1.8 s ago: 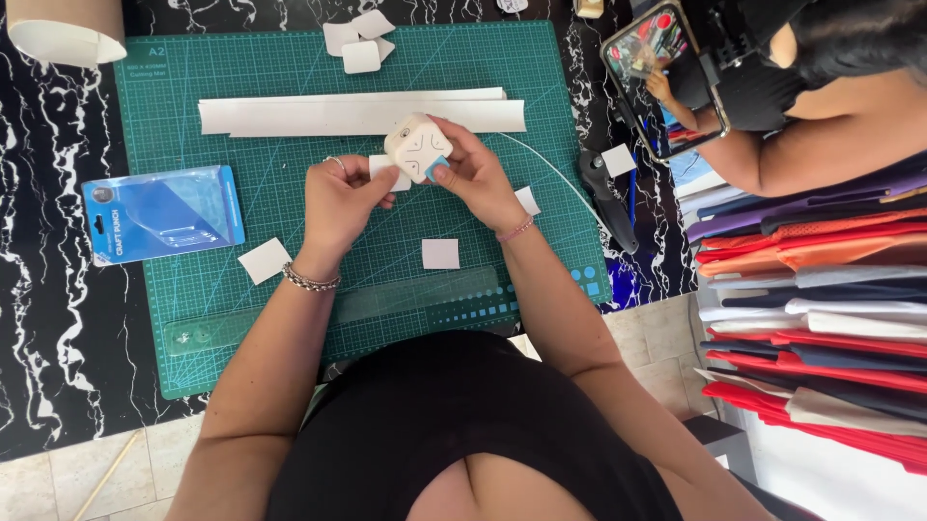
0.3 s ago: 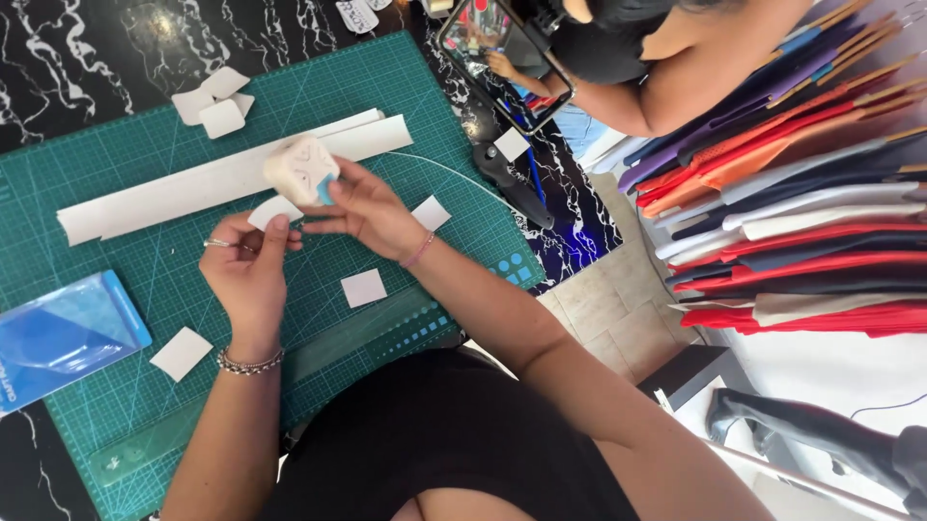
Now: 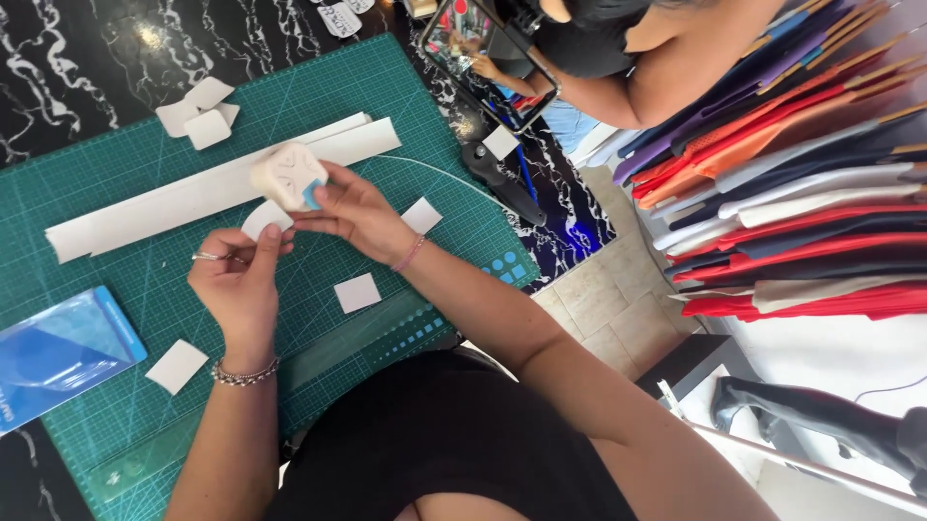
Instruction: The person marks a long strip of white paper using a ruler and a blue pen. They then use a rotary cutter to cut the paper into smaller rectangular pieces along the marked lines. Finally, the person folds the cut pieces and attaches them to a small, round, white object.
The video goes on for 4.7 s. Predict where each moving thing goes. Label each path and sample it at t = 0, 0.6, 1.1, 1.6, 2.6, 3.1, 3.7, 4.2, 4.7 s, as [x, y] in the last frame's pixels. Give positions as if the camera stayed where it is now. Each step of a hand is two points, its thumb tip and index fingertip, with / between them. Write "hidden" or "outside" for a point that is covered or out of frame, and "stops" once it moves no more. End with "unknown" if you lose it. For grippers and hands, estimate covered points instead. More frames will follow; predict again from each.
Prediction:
white corner punch with blue button: [290, 175] [288, 182] [292, 179] [283, 189] [285, 184] [284, 197] [302, 160] [283, 192] [291, 201]
left hand: [275, 227]/[262, 240] [266, 229]/[255, 243] [261, 230]/[250, 245] [255, 231]/[251, 237] [248, 229]/[249, 241] [272, 230]/[266, 239] [252, 226]/[249, 226] [263, 230]/[263, 260] [270, 232]/[270, 248]
right hand: [319, 192]/[305, 163] [312, 196]/[294, 173] [312, 196]/[299, 165] [306, 208]/[288, 168] [307, 199]/[297, 161] [304, 214]/[292, 181] [324, 183]/[317, 151] [306, 211]/[288, 164] [311, 216]/[299, 179]

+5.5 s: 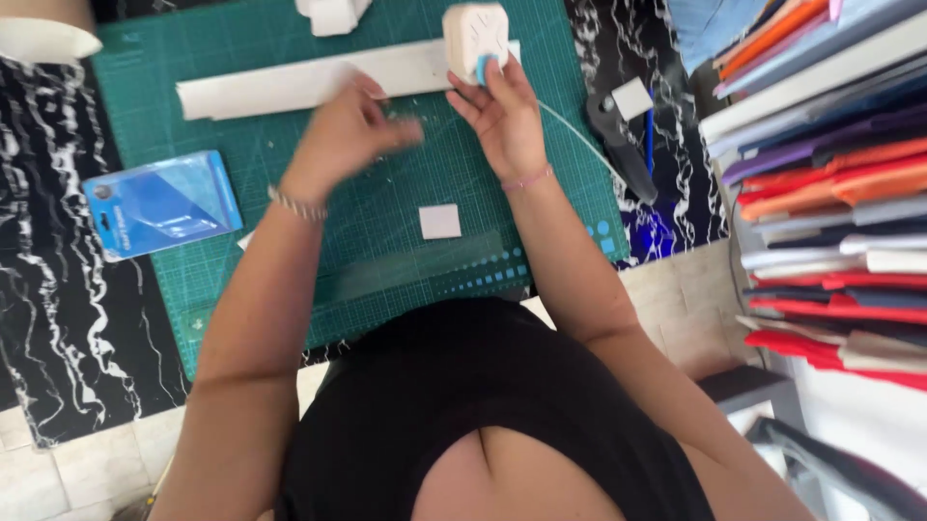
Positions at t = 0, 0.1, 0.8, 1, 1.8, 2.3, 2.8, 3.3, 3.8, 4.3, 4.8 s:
white corner punch with blue button: [477, 42] [475, 50] [410, 88] [402, 98] [400, 92] [399, 87] [430, 62] [394, 91] [396, 101] [391, 92] [411, 80]
small white paper card: [439, 221] [439, 221] [369, 119] [369, 125] [370, 124] [370, 121] [372, 121] [365, 123] [368, 130] [354, 123] [368, 127]
left hand: [418, 127]/[378, 106] [442, 213]/[423, 184] [372, 123]/[359, 143] [374, 131]/[361, 142] [372, 126]/[363, 138] [373, 123]/[366, 136] [374, 123]/[368, 140] [370, 121]/[361, 136] [376, 131]/[367, 143] [360, 121]/[356, 134] [375, 129]/[368, 143]
right hand: [489, 66]/[482, 43] [488, 70]/[481, 46] [426, 113]/[423, 66] [417, 125]/[421, 72] [420, 114]/[421, 67] [421, 108]/[424, 59] [445, 88]/[450, 47] [413, 115]/[413, 62] [410, 125]/[415, 80] [411, 116]/[421, 60] [432, 99]/[433, 49]

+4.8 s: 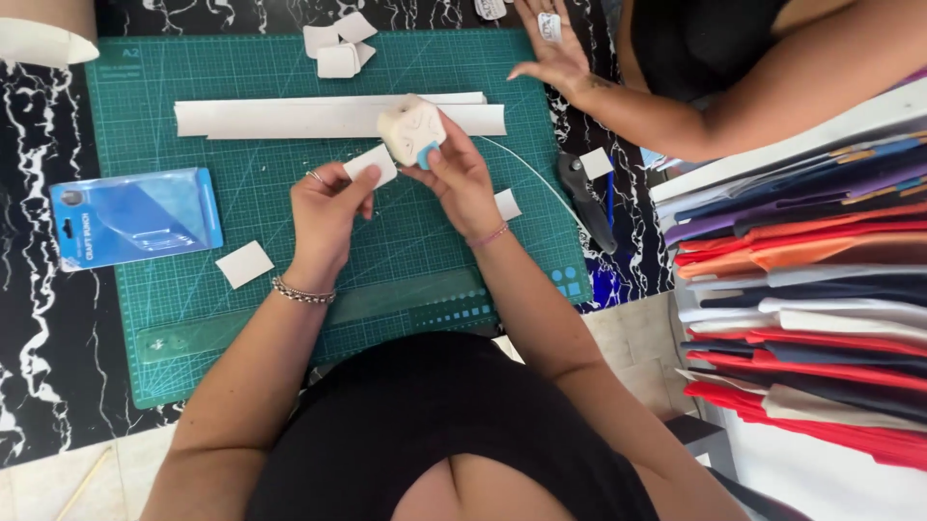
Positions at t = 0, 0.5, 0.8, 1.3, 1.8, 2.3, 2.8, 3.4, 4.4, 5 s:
white corner punch with blue button: [413, 132] [399, 152] [400, 161] [415, 131] [410, 139] [401, 145] [401, 156] [407, 141] [409, 136] [403, 147]
small white paper card: [371, 168] [374, 185] [381, 194] [366, 170] [369, 179] [359, 172] [367, 180] [368, 172] [375, 173] [379, 174]
left hand: [376, 170]/[368, 182] [377, 184]/[369, 190] [385, 192]/[377, 195] [371, 172]/[367, 171] [377, 177]/[371, 180] [367, 171]/[360, 183] [374, 177]/[366, 189] [373, 175]/[370, 183] [378, 178]/[375, 185] [384, 178]/[379, 184]
right hand: [431, 149]/[434, 108] [419, 168]/[417, 122] [412, 171]/[413, 131] [436, 147]/[436, 114] [434, 155]/[430, 119] [417, 165]/[418, 118] [412, 174]/[418, 137] [423, 161]/[428, 119] [427, 154]/[428, 115] [419, 165]/[421, 133]

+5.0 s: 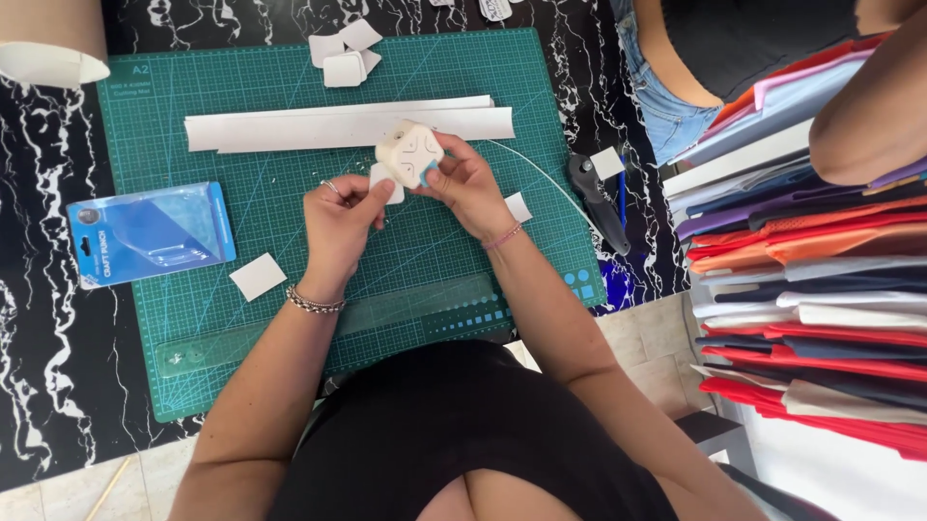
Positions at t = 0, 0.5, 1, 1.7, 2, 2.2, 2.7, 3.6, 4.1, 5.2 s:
white corner punch with blue button: [410, 153] [409, 148] [407, 152] [407, 160] [429, 126] [445, 115] [433, 127] [408, 158] [412, 164] [415, 147]
small white paper card: [387, 182] [383, 184] [378, 183] [383, 188] [366, 170] [371, 175] [366, 173] [382, 188] [388, 195] [379, 183]
left hand: [391, 185]/[387, 192] [388, 186]/[384, 193] [383, 184]/[378, 193] [387, 184]/[382, 199] [370, 171]/[358, 177] [374, 174]/[366, 176] [372, 175]/[363, 171] [387, 190]/[381, 198] [391, 195]/[388, 201] [383, 187]/[380, 199]
right hand: [426, 171]/[428, 139] [434, 158]/[429, 125] [425, 167]/[422, 124] [421, 183]/[422, 145] [445, 155]/[447, 111] [462, 142]/[465, 102] [451, 150]/[454, 118] [426, 172]/[425, 123] [427, 177]/[426, 138] [437, 166]/[432, 125]

